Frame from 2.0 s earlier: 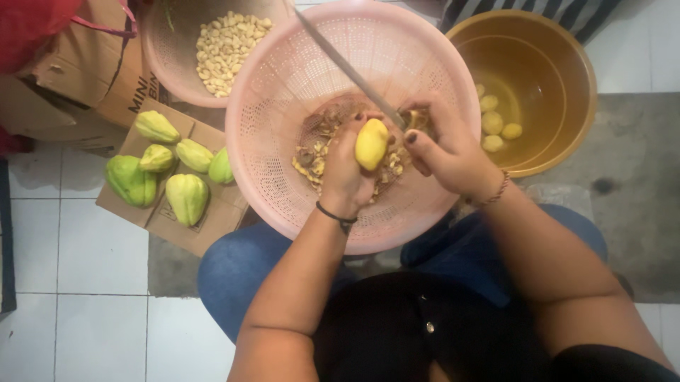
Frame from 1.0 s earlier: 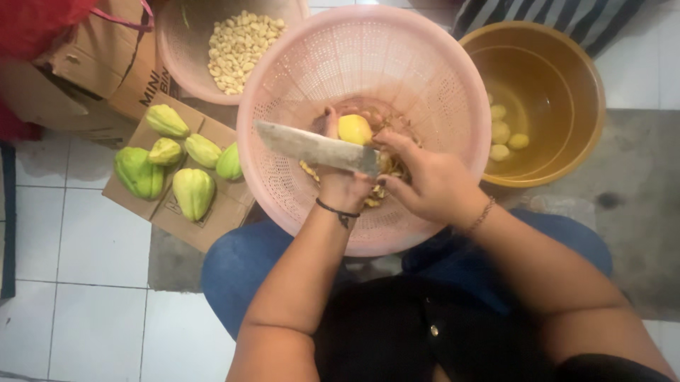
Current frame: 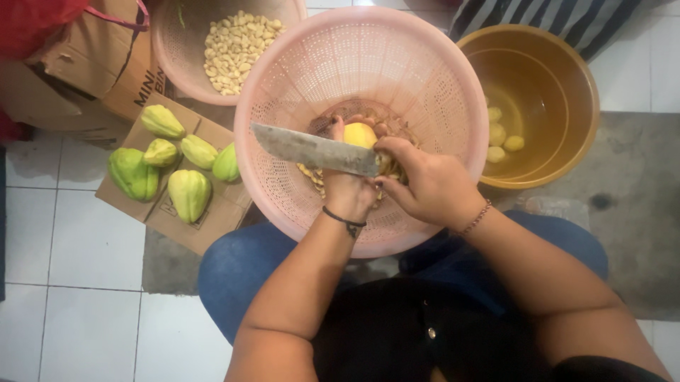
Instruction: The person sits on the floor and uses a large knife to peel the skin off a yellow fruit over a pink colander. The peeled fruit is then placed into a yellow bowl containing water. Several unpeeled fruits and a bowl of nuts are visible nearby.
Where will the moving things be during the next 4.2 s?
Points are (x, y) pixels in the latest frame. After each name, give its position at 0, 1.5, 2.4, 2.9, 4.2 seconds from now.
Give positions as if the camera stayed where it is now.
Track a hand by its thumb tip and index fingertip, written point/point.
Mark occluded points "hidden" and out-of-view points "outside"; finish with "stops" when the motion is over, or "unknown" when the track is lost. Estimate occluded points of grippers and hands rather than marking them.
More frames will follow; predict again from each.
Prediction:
large steel knife: (325, 153) (332, 131) (325, 138) (324, 130) (346, 110)
left hand: (333, 119)/(359, 123) (353, 126)/(372, 112) (334, 121)/(363, 115) (346, 125)/(356, 126) (328, 114)/(336, 113)
right hand: (380, 181)/(381, 144) (384, 172)/(386, 129) (379, 176)/(378, 136) (377, 170)/(382, 128) (400, 155)/(386, 118)

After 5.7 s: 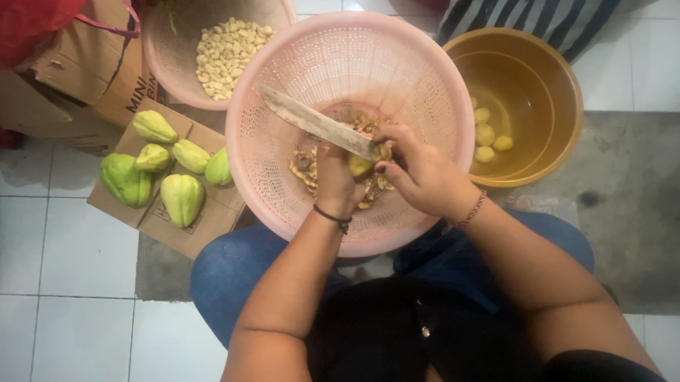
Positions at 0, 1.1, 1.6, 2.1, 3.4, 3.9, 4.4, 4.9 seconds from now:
large steel knife: (328, 128) (316, 152) (325, 131) (327, 130) (314, 157) (313, 155) (314, 146) (319, 132)
yellow potato-like fruit: (360, 160) (350, 138) (361, 151) (364, 152) (350, 141) (348, 140) (354, 142) (358, 141)
left hand: (346, 129)/(355, 131) (331, 125)/(342, 123) (344, 131)/(354, 127) (342, 126)/(358, 128) (315, 121)/(336, 126) (320, 120)/(336, 126) (325, 123)/(343, 128) (340, 125)/(355, 125)
right hand: (382, 167)/(380, 138) (369, 183)/(368, 139) (375, 167)/(380, 134) (382, 166)/(382, 133) (372, 185)/(373, 151) (369, 184)/(370, 145) (368, 178)/(375, 144) (372, 171)/(376, 132)

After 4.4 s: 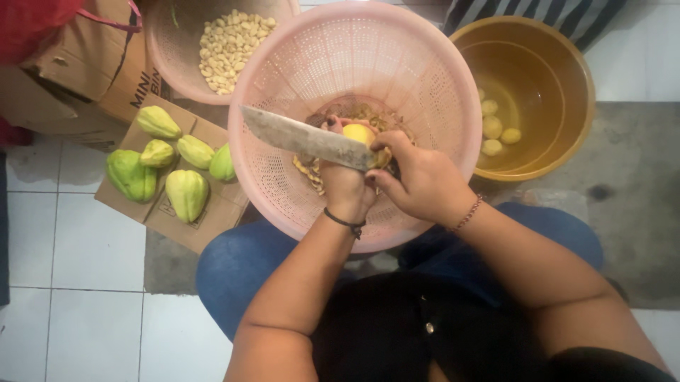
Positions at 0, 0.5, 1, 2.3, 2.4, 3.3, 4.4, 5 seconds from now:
large steel knife: (317, 142) (322, 128) (324, 120) (339, 99) (342, 81) (321, 144) (345, 70) (312, 141)
yellow potato-like fruit: (358, 138) (362, 137) (363, 139) (374, 155) (361, 142) (346, 127) (349, 112) (335, 125)
left hand: (328, 118)/(346, 124) (343, 120)/(359, 121) (342, 117)/(356, 115) (355, 120)/(362, 122) (338, 113)/(347, 113) (328, 121)/(330, 113) (325, 94)/(339, 86) (310, 111)/(324, 111)
right hand: (372, 175)/(380, 140) (376, 168)/(381, 128) (380, 162)/(384, 120) (388, 144)/(387, 126) (392, 141)/(389, 120) (374, 178)/(374, 129) (400, 116)/(387, 79) (372, 169)/(362, 125)

